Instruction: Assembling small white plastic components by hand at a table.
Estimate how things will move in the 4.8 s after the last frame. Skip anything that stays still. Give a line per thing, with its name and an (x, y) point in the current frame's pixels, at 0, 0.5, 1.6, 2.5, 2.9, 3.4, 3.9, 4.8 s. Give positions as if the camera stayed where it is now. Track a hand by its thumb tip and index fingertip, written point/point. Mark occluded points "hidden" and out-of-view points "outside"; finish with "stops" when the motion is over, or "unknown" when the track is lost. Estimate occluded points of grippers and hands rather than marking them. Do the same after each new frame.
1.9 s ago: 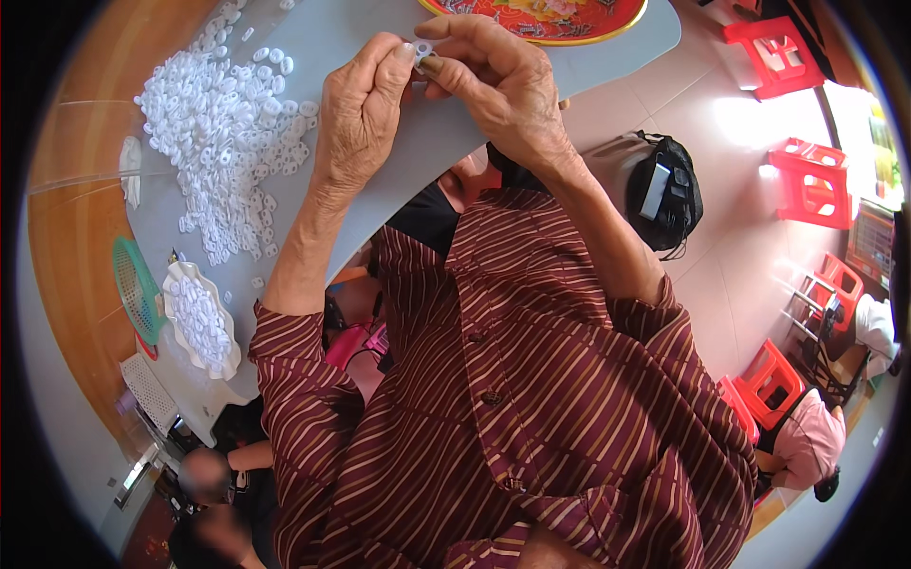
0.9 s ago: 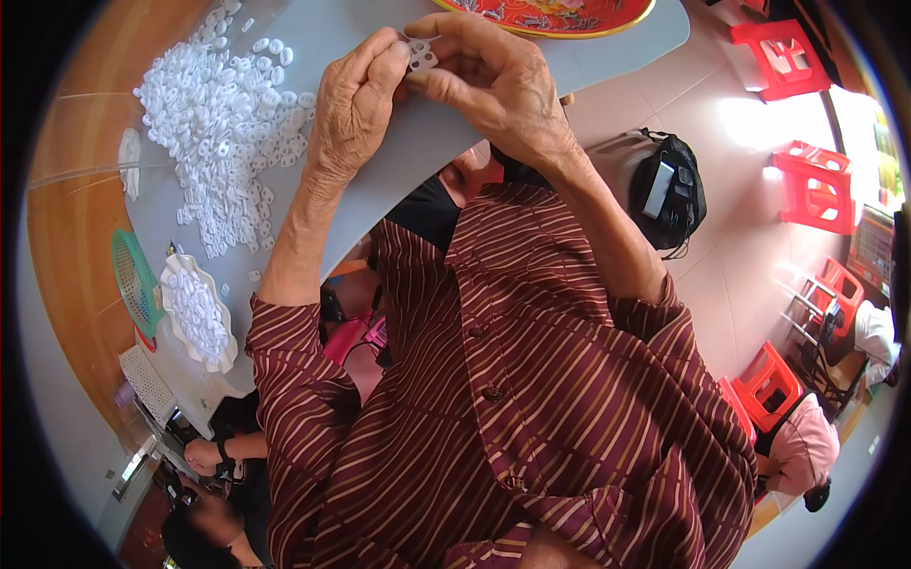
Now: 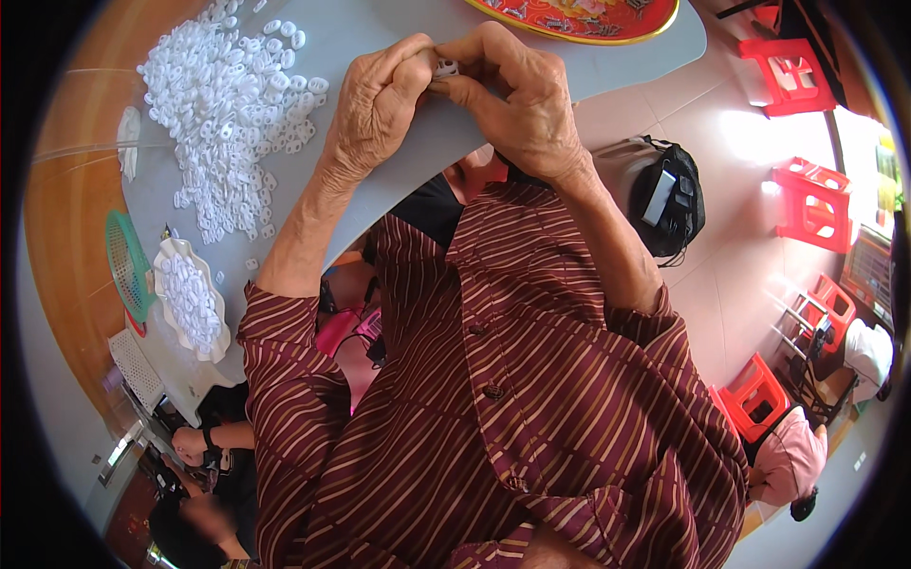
white oval plastic shell: (444, 67) (446, 68) (450, 46) hidden hidden hidden hidden hidden
white oval plastic shell: hidden hidden hidden hidden (359, 34) (358, 45) (357, 55) (357, 55)
left hand: (428, 53)/(434, 50) (432, 56)/(432, 61) (430, 44)/(432, 56) (486, 110)/(472, 102) (498, 116)/(480, 103) (502, 138)/(491, 119) (523, 168)/(515, 152) (525, 155)/(511, 138)
right hand: (439, 83)/(455, 63) (440, 82)/(457, 68) (457, 58)/(454, 40) (331, 47)/(320, 44) (354, 46)/(355, 39) (379, 63)/(377, 58) (387, 64)/(385, 64) (391, 61)/(394, 55)

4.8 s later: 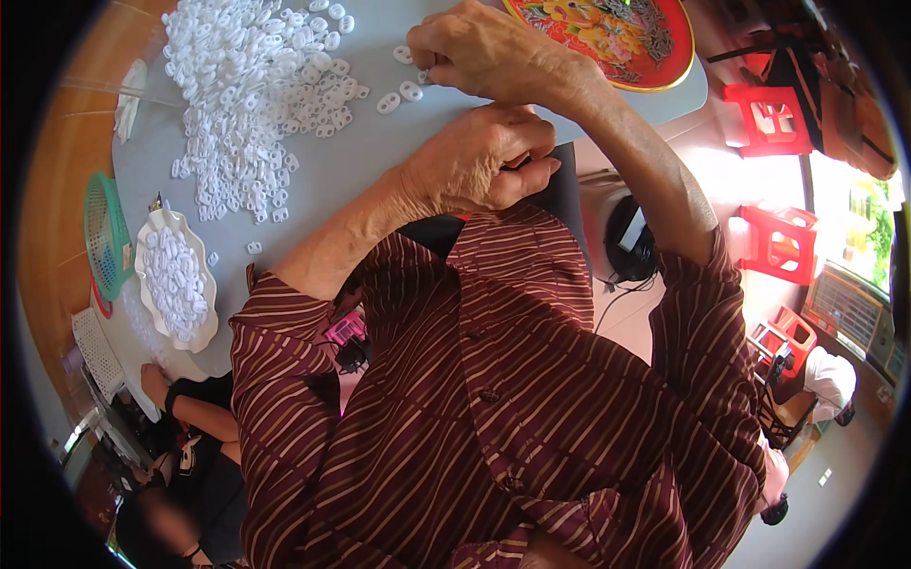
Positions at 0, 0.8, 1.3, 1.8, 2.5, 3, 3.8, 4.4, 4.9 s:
white two-hole plastic insert: (426, 75) (480, 51) (481, 48) (496, 78) (505, 86) (500, 88) (506, 94) (508, 96) (517, 95)
left hand: (544, 174)/(534, 158) (461, 34)/(485, 67) (475, 46)/(481, 58) (489, 73)/(497, 83) (495, 84)/(497, 94) (489, 78)/(497, 93) (502, 85)/(499, 95) (505, 91)/(499, 99) (510, 93)/(511, 103)
right hand: (430, 66)/(434, 61) (500, 56)/(490, 51) (500, 55)/(495, 53) (556, 38)/(552, 29) (590, 29)/(596, 30) (525, 87)/(518, 66) (530, 94)/(527, 63) (529, 96)/(527, 64) (532, 87)/(522, 86)

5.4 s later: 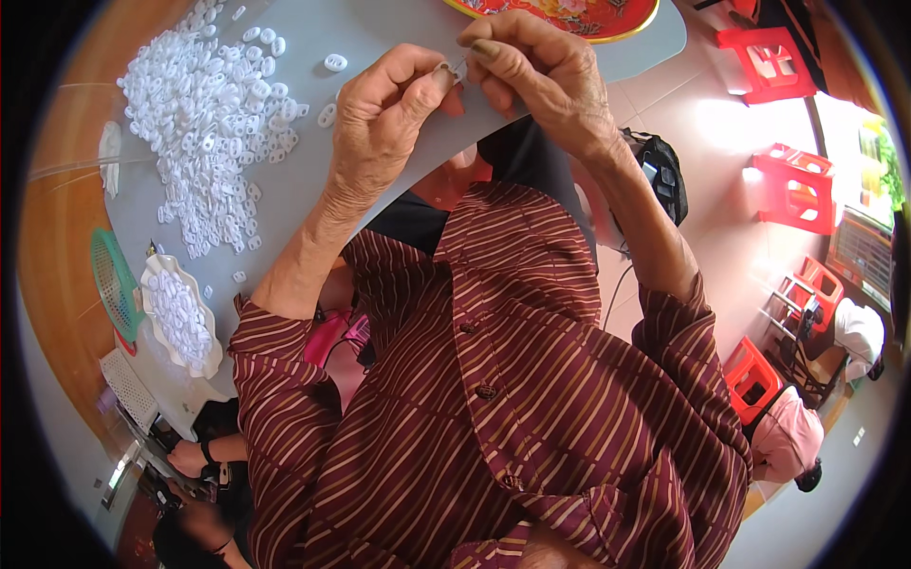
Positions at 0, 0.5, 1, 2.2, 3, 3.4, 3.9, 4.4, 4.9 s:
white oval plastic shell: (335, 61) (335, 61) (335, 61) (335, 61) (335, 61) outside (410, 11) (426, 27) (408, 14)
white two-hole plastic insert: (451, 71) (452, 66) (464, 55) (424, 51) (417, 74) (416, 73) (433, 38) (436, 40) (425, 45)
left hand: (443, 75)/(451, 77) (444, 72)/(455, 71) (342, 40)/(347, 22) (387, 29)/(398, 41) outside outside (392, 21)/(406, 25) (396, 27)/(397, 23) (386, 21)/(401, 32)
right hand: (471, 52)/(463, 49) (459, 55)/(457, 63) (474, 50)/(467, 50) (435, 43)/(422, 40) (426, 64)/(416, 61) (423, 63)/(414, 60) (449, 29)/(430, 26) (449, 32)/(436, 31) (438, 40)/(428, 36)

